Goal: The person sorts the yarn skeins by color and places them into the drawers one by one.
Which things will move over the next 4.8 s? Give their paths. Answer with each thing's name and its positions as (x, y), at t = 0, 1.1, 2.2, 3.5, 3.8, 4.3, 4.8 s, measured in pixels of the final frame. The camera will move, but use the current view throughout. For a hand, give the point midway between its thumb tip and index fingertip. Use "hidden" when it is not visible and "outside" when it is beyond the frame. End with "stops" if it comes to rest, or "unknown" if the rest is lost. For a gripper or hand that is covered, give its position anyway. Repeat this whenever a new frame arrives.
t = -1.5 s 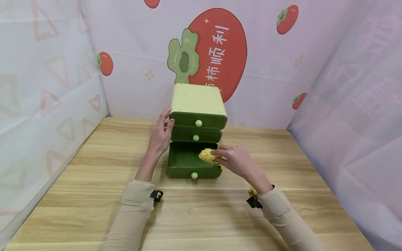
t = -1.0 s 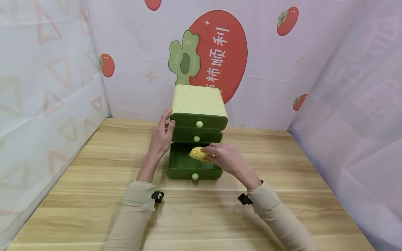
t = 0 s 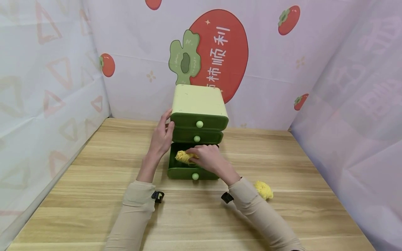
right hand: (186, 158) (183, 161) (213, 162) (249, 181) (252, 188) (260, 192) (255, 187)

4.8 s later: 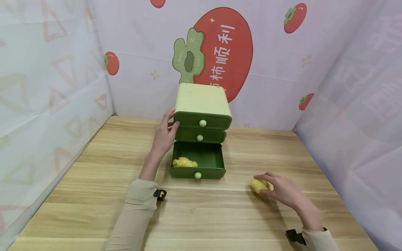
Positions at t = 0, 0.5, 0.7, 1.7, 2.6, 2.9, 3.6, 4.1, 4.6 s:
yellow yarn skein: (261, 186) (246, 176) (239, 172) (205, 154) (199, 158) (203, 153) stops
right hand: (258, 187) (244, 178) (236, 175) (204, 156) (200, 157) (201, 157) (196, 178) (195, 179) (197, 173)

